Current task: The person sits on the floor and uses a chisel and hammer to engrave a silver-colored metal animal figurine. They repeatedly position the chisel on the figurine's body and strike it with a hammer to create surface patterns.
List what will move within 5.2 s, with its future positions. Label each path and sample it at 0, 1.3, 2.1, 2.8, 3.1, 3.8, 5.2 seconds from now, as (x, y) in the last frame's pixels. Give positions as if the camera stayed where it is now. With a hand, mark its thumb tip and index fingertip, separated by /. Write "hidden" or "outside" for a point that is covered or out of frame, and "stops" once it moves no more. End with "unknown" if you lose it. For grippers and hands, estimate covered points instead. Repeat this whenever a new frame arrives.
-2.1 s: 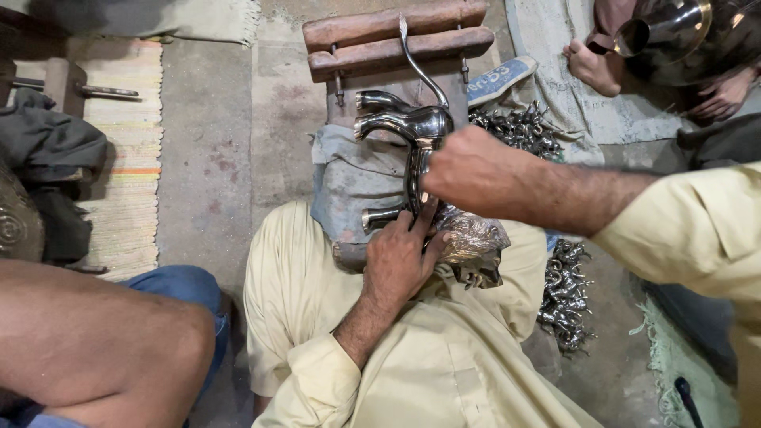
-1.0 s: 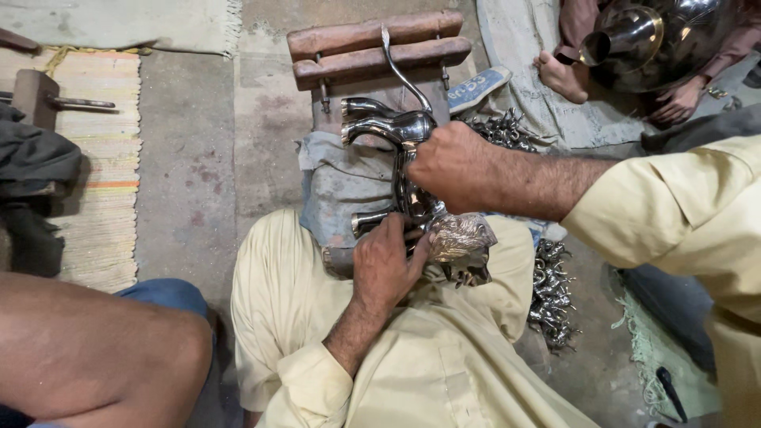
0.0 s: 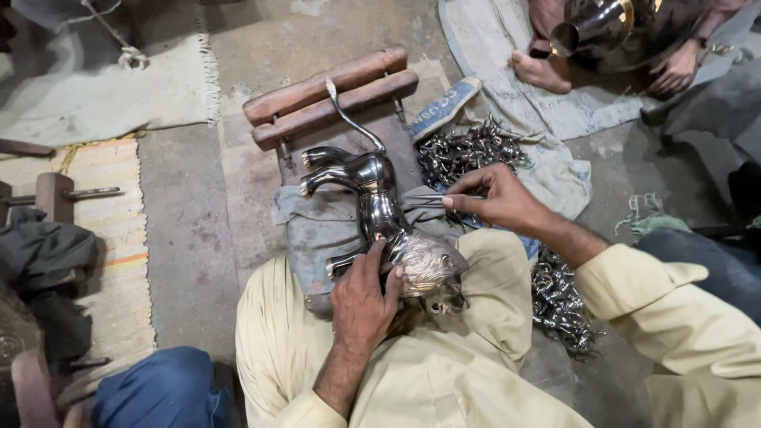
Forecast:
metal divider compass: (430, 201) (423, 215) (416, 217) (421, 217) (419, 219) (404, 221) (404, 230)
left hand: (399, 269)/(380, 241) (399, 273)/(388, 241) (403, 245)/(367, 208) (404, 230)/(380, 200) (403, 231)/(379, 198) (392, 231)/(374, 195) (381, 227)/(373, 202)
right hand: (445, 207)/(440, 197) (437, 227)/(422, 210) (423, 224)/(410, 214) (428, 226)/(414, 213) (428, 225)/(416, 214) (424, 222)/(410, 216) (424, 221)/(413, 227)

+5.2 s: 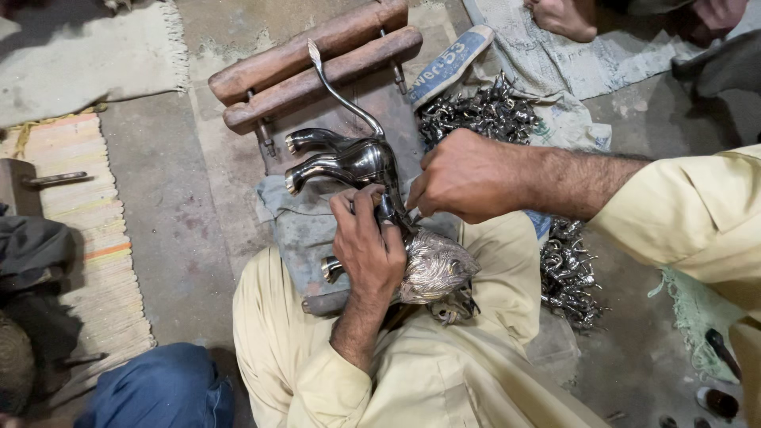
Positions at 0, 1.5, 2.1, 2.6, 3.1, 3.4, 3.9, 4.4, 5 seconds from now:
silver metal lion figurine: (391, 214) (386, 219) (390, 208) (389, 208) (389, 205) (389, 201) (387, 202) (387, 198) (397, 191)
metal divider compass: (414, 215) (478, 210) hidden hidden hidden hidden hidden (460, 163) (510, 200)
left hand: (387, 214)/(376, 185) (357, 262)/(347, 250) (337, 302)/(329, 276) (358, 292)/(345, 272) (363, 286)/(349, 265) (360, 283)/(344, 264) (375, 280)/(363, 274) (376, 259)/(367, 258) (387, 235)/(375, 234)
right hand: (436, 205)/(424, 212) (479, 208)/(473, 203) (459, 199)/(446, 185) (447, 204)/(438, 190) (439, 208)/(440, 186) (438, 203)/(443, 193) (428, 196)/(432, 180) (466, 167)/(454, 169) (505, 217)/(475, 203)

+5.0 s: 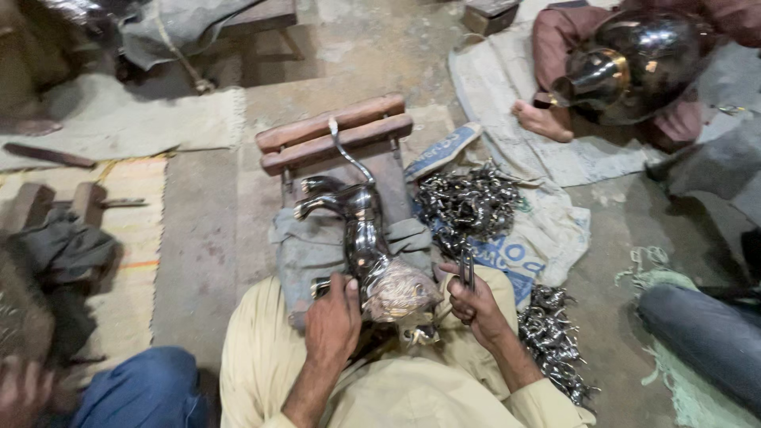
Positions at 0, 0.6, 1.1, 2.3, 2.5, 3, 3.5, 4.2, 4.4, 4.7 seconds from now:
silver metal lion figurine: (367, 247) (352, 276) (354, 284) (353, 282) (352, 284) stops
metal divider compass: (466, 269) (427, 332) (426, 334) (410, 238) (406, 233) (400, 230) hidden hidden hidden (373, 233)
thin metal chisel: hidden (261, 361) hidden (292, 265) stops
left hand: (353, 282)/(345, 283) (331, 306)/(320, 302) (313, 290)/(306, 288) (376, 249)/(364, 213) (376, 245)/(364, 214) (373, 239)/(364, 213) (372, 235)/(373, 228) (372, 235)/(371, 229) (371, 235)/(372, 230) (359, 238)/(371, 231)
right hand: (460, 283)/(438, 270) (403, 362)/(411, 345) (405, 360)/(408, 348) (407, 249)/(408, 228) (402, 246)/(405, 225) (403, 242)/(396, 224) (403, 228)/(388, 228) (394, 220)/(386, 222) (395, 222)/(387, 221) (398, 228)/(388, 215)

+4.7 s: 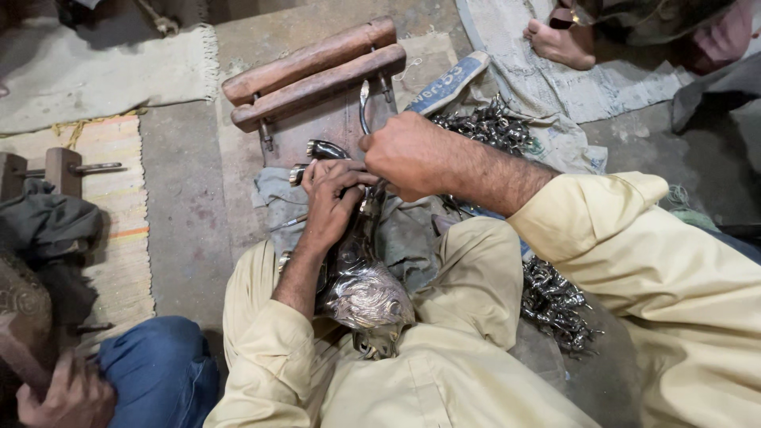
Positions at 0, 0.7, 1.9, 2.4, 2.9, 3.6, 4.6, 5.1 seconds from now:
metal divider compass: (376, 188) (390, 176) (378, 170) (413, 188) (418, 188) (420, 193) (390, 188) (414, 192)
left hand: (360, 191)/(374, 181) (337, 176)/(344, 151) (326, 176)/(333, 165) (382, 205)/(368, 164) (386, 197)/(369, 166) (386, 200)/(367, 170) (356, 183)/(369, 171) (356, 186)/(366, 174)
right hand: (405, 180)/(393, 165) (401, 187)/(387, 170) (389, 183)/(375, 168) (409, 201)/(406, 177) (414, 202)/(412, 180) (416, 205)/(414, 183) (420, 188)/(396, 188) (412, 205)/(403, 184)

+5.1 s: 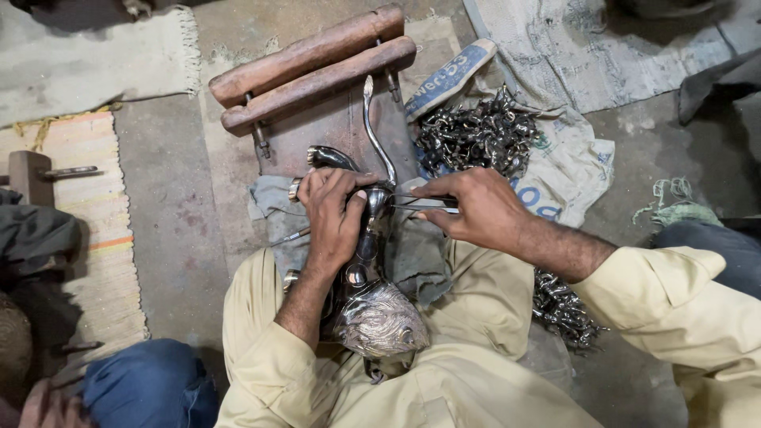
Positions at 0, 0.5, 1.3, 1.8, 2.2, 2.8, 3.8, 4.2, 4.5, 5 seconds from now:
silver metal lion figurine: (365, 256) (364, 257) (368, 252) (369, 256) (373, 258) (378, 250) (381, 256) (383, 256) (385, 252) (384, 258)
metal divider compass: (426, 203) (426, 206) (426, 210) (395, 186) (369, 189) hidden hidden hidden (374, 196) (383, 194)
left hand: (363, 197)/(372, 182) (360, 196)/(370, 182) (355, 191)/(370, 181) (380, 205)/(347, 155) (384, 195)/(348, 158) (361, 205)/(370, 185) (369, 199)/(372, 184) (333, 186)/(341, 163) (337, 184)/(338, 171) (339, 188)/(340, 175)
right hand: (424, 217)/(414, 194) (414, 234)/(407, 215) (426, 218)/(420, 205) (406, 201)/(387, 179) (384, 178)/(366, 178) (382, 180)/(375, 190) (376, 194)/(384, 198) (367, 189)/(370, 189) (381, 179)/(369, 192) (394, 203)/(386, 188)

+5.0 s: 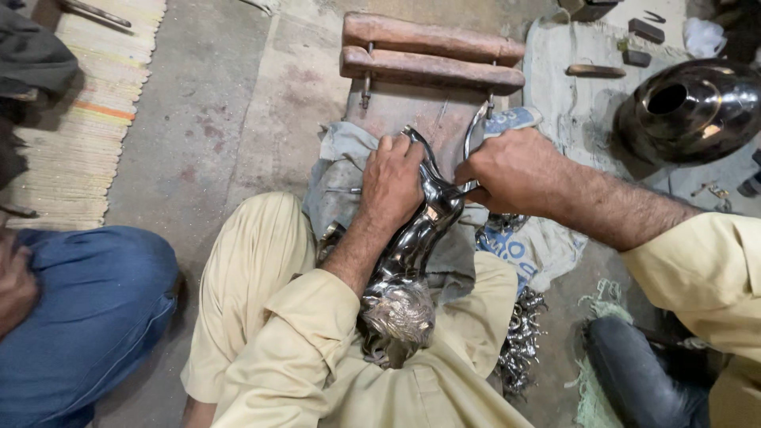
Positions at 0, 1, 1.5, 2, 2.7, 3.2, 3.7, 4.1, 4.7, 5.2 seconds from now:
silver metal lion figurine: (410, 247) (409, 245) (406, 243) (401, 239) (397, 239) (400, 242) (400, 242) (408, 241) (435, 250) (413, 259)
metal divider compass: (467, 188) hidden hidden (500, 173) hidden hidden hidden hidden hidden hidden
thin metal chisel: (347, 190) (347, 190) (347, 190) (347, 190) (361, 185) (371, 181) (367, 179) (334, 207) (380, 254) (359, 272)
left hand: (412, 167)/(420, 157) (411, 167)/(417, 160) (419, 170)/(416, 154) (406, 167)/(413, 159) (409, 169)/(421, 160) (373, 178)/(377, 152) (352, 191)/(358, 180) (334, 226)/(325, 227) (381, 274)/(369, 274) (366, 294)/(361, 282)
right hand: (476, 199)/(471, 184) (479, 186)/(479, 182) (450, 180)/(454, 179) (493, 188)/(502, 167) (434, 228)/(441, 213) (464, 247)/(462, 236) (467, 297)/(459, 290) (424, 348)/(409, 300) (479, 335)/(475, 289) (481, 301)/(458, 289)

